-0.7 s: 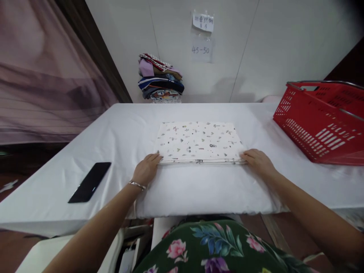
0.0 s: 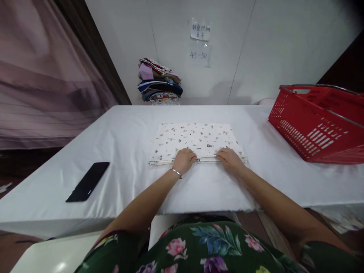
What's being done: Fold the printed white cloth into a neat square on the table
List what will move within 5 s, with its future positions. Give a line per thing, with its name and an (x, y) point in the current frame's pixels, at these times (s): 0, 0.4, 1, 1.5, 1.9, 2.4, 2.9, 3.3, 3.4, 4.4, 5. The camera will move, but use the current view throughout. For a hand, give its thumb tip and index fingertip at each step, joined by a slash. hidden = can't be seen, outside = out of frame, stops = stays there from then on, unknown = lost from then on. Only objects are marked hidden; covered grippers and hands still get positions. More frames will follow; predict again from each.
left hand: (196, 157)/(196, 159) (198, 158)/(198, 159) (200, 159)/(200, 160) (203, 159)/(204, 161) (208, 159)/(208, 161) (209, 160)/(209, 162) (209, 159)/(210, 161) (209, 158)/(209, 160) (210, 160)/(210, 160) (155, 160)/(160, 157) (149, 165)/(156, 160)
right hand: (218, 157)/(215, 158) (220, 160)/(215, 158) (219, 159)/(215, 158) (219, 158)/(215, 157) (219, 157)/(216, 156) (218, 159)/(214, 157) (217, 160)/(214, 158) (214, 163)/(213, 159) (214, 163)/(212, 159) (215, 163)/(211, 161) (213, 162)/(209, 163)

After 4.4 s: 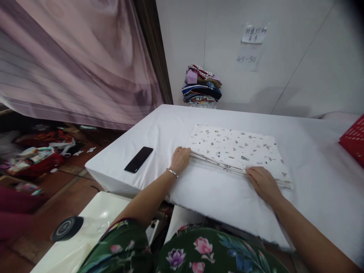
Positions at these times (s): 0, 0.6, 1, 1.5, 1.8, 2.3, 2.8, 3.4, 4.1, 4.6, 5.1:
printed white cloth: (234, 149) (234, 148) (233, 146) (233, 146) (229, 146) (229, 145) (224, 144) (223, 145) (224, 145) (231, 150) (228, 147)
left hand: (187, 155)/(192, 154) (182, 158)/(188, 155) (209, 158)/(207, 150) (212, 156)/(210, 147) (233, 169)/(234, 158) (232, 169)/(233, 159) (230, 169)/(232, 158) (228, 170)/(233, 158) (230, 172)/(233, 159) (214, 141)/(213, 136) (200, 124)/(197, 127)
right hand: (248, 175)/(244, 172) (246, 174)/(241, 173) (249, 177)/(243, 171) (295, 172)/(288, 171) (284, 163)/(284, 169) (280, 171)/(287, 178) (272, 145)/(273, 150) (270, 137)/(272, 143) (251, 138)/(255, 131) (268, 134)/(272, 133) (263, 134)/(272, 136)

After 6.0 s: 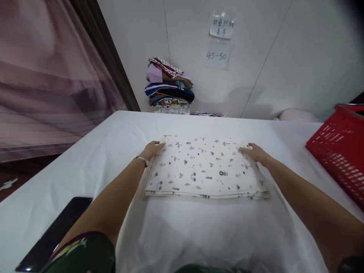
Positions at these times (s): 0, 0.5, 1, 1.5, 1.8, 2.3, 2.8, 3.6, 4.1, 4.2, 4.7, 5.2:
printed white cloth: (205, 165) (208, 170) (208, 175) (213, 176) (212, 175) (209, 173) (214, 173) (220, 176) (218, 173) stops
left hand: (166, 145)/(160, 144) (159, 183)/(151, 173) (156, 180)/(150, 169) (237, 202)/(236, 201) (265, 197)/(260, 193) (261, 186)/(259, 191) (263, 188)/(261, 193) (263, 193)/(262, 192) (262, 193)/(263, 193) (262, 194)/(263, 194) (267, 200)/(265, 196) (264, 193)/(262, 192)
right hand: (240, 148)/(248, 144) (262, 186)/(267, 179) (270, 193)/(269, 187) (278, 192)/(273, 196) (274, 201)/(271, 202) (263, 196)/(263, 194) (265, 197)/(260, 198) (275, 198)/(270, 192) (266, 198)/(268, 200) (267, 198)/(266, 199) (270, 195)/(268, 198) (268, 199)/(269, 202)

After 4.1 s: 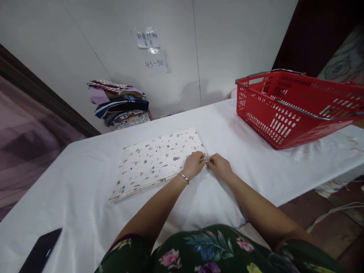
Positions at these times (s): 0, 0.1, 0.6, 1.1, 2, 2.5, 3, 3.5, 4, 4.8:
printed white cloth: (160, 159) (160, 159) (159, 159) (159, 159) (160, 158) (160, 159) (160, 159) (162, 160) (166, 158) (166, 163)
left hand: (203, 160)/(204, 160) (203, 161)/(204, 161) (206, 163)/(205, 161) (204, 159)/(203, 159) (204, 158)/(203, 158) (205, 160)/(204, 159) (206, 163)/(206, 161) (207, 164)/(207, 162) (205, 168)/(208, 164) (109, 205)/(112, 196)
right hand: (208, 163)/(210, 163) (209, 162)/(210, 163) (210, 159)/(210, 162) (208, 163)/(211, 164) (215, 158)/(214, 161) (211, 163)/(212, 163) (211, 161)/(212, 161) (210, 157)/(210, 157) (208, 160)/(209, 156) (207, 162)/(211, 158)

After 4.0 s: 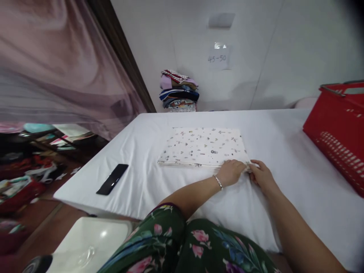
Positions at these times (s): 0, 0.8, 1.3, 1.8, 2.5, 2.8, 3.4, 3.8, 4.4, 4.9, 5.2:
printed white cloth: (205, 146) (205, 150) (204, 149) (205, 149) (205, 151) (204, 150) (205, 149) (204, 150) (200, 155) (195, 150) (190, 150)
left hand: (241, 171)/(245, 168) (156, 163)/(159, 158) (161, 159)/(158, 164) (160, 164)/(156, 168) (161, 154)/(160, 154) (161, 159)/(161, 159) (161, 162)/(160, 164) (159, 159)/(160, 158) (158, 166)/(156, 162) stops

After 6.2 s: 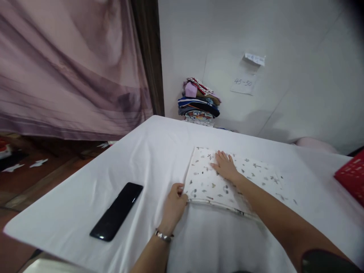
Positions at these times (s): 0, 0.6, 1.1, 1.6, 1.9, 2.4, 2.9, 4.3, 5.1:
printed white cloth: (233, 180) (230, 180) (231, 179) (234, 180) (234, 180) (239, 182) (242, 186) (239, 187) (234, 184)
right hand: (211, 164)/(214, 154) (230, 163)/(234, 156) (256, 168)/(261, 163) (288, 195)/(293, 188) (304, 216)/(305, 214) (306, 219)/(305, 215) (309, 226)/(306, 216) (310, 227)/(304, 217) (311, 223)/(302, 215)

